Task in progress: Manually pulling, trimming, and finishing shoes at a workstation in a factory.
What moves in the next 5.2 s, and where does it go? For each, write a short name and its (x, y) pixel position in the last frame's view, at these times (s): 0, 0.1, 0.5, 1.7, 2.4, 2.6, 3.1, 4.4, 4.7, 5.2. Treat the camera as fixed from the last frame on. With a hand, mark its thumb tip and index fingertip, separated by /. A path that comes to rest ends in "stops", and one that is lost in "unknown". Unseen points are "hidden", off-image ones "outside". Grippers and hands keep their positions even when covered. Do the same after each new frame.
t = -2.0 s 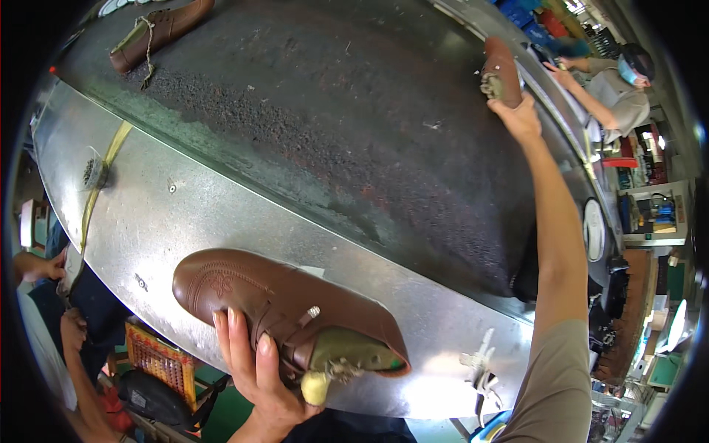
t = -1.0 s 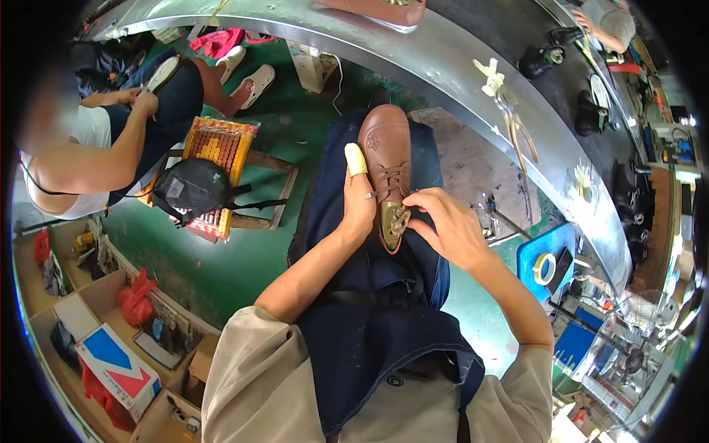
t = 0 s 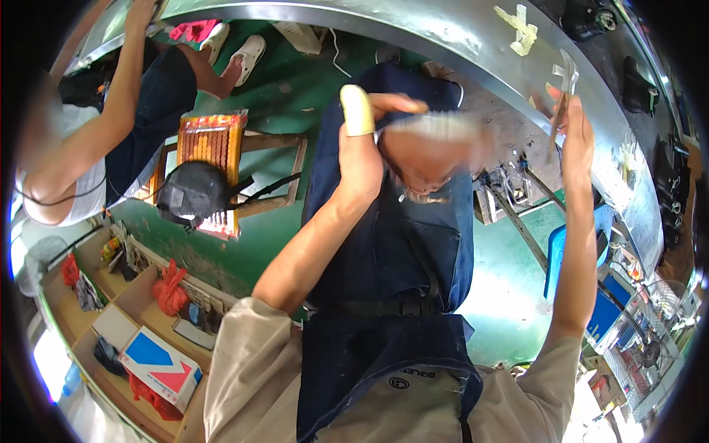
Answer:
brown leather shoe on a last: (430, 153) (412, 159) (414, 168) (400, 160) (407, 184) (408, 183) (413, 184) (398, 166) (393, 164) (389, 170)
metal lasting pliers: (563, 97) (541, 117) (467, 125) (450, 173) (556, 113) (556, 113) (556, 113) (423, 157) (412, 154) (426, 125)
left hand: (362, 93)/(402, 91) (390, 103)/(402, 88) (418, 136)/(414, 98) (403, 146)/(393, 99) (410, 216)/(417, 146) (416, 168)/(427, 179) (413, 144)/(428, 152) (387, 134)/(402, 106) (390, 119)/(400, 100) (389, 125)/(401, 99)
right hand: (559, 97)/(547, 94) (528, 116)/(522, 116) (442, 145)/(457, 139) (447, 189)/(446, 176) (426, 161)/(391, 174) (426, 171)/(400, 163) (428, 178)/(414, 174) (414, 158)/(422, 170) (402, 159)/(414, 162) (417, 137)/(426, 138)

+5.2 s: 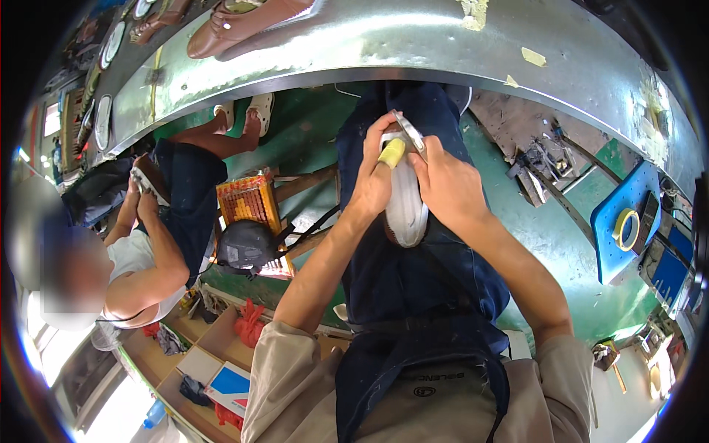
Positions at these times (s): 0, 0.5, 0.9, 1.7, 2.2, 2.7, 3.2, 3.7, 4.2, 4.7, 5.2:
brown leather shoe on a last: (404, 194) (403, 186) (417, 180) (409, 180) (422, 169) (429, 182) (424, 192) (425, 190) (398, 237) (407, 192) (425, 193)
metal lasting pliers: (419, 144) (430, 167) (429, 200) (431, 219) (438, 216) (437, 204) (441, 168) (432, 157) (473, 167) (475, 182) (437, 201)
left hand: (392, 150)/(395, 120) (373, 166)/(377, 128) (391, 168)/(389, 134) (397, 176)/(421, 182) (410, 188)/(421, 185) (411, 230)/(393, 178) (402, 185)/(399, 143) (414, 186)/(390, 138) (369, 264)/(369, 221) (361, 134)/(383, 135) (396, 180)/(399, 155)
right hand: (415, 159)/(427, 154) (435, 180)/(446, 175) (449, 214)/(447, 205) (426, 230)/(442, 225) (438, 233)/(454, 226) (445, 212)/(456, 202) (441, 180)/(457, 171) (432, 166)/(448, 158) (465, 170)/(472, 176) (468, 186)/(464, 188) (441, 212)/(450, 199)

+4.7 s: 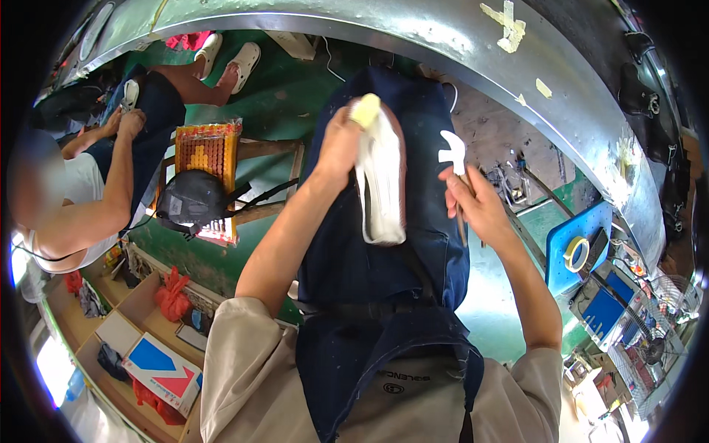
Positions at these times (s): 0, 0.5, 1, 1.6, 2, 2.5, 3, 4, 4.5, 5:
brown leather shoe on a last: (382, 175) (402, 179) (404, 182) (402, 176) (400, 172) (402, 173) (407, 174) (402, 178) (390, 169) (385, 165)
metal lasting pliers: (459, 177) (417, 187) (424, 189) (431, 191) (413, 207) (413, 224) (424, 204) (441, 199) (458, 197) (544, 89)
left hand: (356, 107)/(374, 115) (378, 159)/(383, 139) (384, 166)/(387, 141) (384, 172)/(382, 149) (384, 177)/(375, 146) (395, 180)/(379, 142) (399, 226)/(374, 147) (386, 156)/(388, 132) (366, 144)/(400, 154) (369, 137)/(391, 142)
right hand: (449, 180)/(441, 183) (417, 199)/(427, 190) (420, 198)/(436, 193) (425, 191)/(432, 204) (408, 222)/(428, 218) (410, 239)/(429, 230) (416, 217)/(431, 208) (438, 191)/(428, 201) (468, 174)/(448, 182) (541, 107)/(549, 89)

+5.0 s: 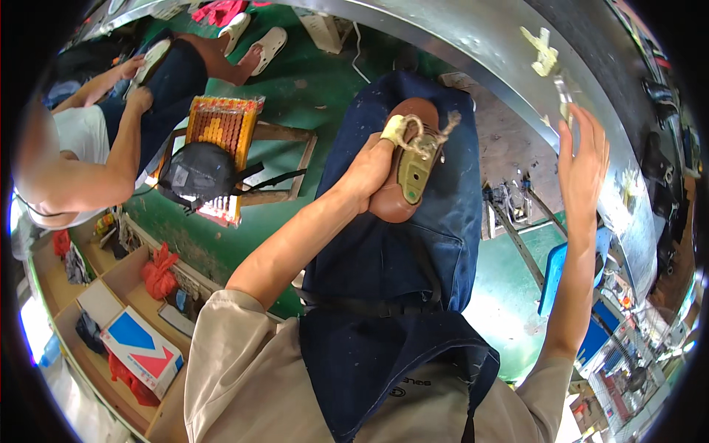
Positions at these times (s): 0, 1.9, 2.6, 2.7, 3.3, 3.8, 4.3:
brown leather shoe on a last: (405, 161) (609, 42) stops
brown leather shoe on a last: hidden (410, 148) (418, 167) (418, 165) (418, 164) (441, 149) (424, 176)
metal lasting pliers: (566, 111) (575, 112) (575, 112) (575, 112) (575, 112) (575, 111) (534, 129)
left hand: (396, 130)/(414, 139) (372, 116)/(414, 127) (417, 143)/(426, 141) (418, 141)/(424, 139) (411, 134)/(427, 140) (392, 103)/(440, 121) (414, 137)/(430, 107)
right hand: (562, 127)/(571, 112) (421, 227)/(411, 203) (417, 224)/(411, 212) (410, 216)/(407, 210) (398, 204)/(401, 201) (566, 124)/(576, 107) (532, 135)/(517, 134)

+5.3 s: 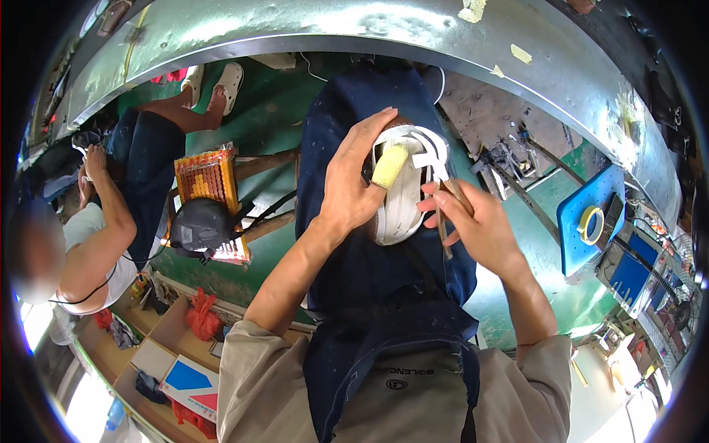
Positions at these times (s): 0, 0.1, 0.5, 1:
metal lasting pliers: (443, 186) (443, 177) (444, 201) (441, 192)
right hand: (437, 194)/(426, 193) (459, 177)/(439, 181) (440, 210)/(428, 204) (445, 190)/(421, 197)

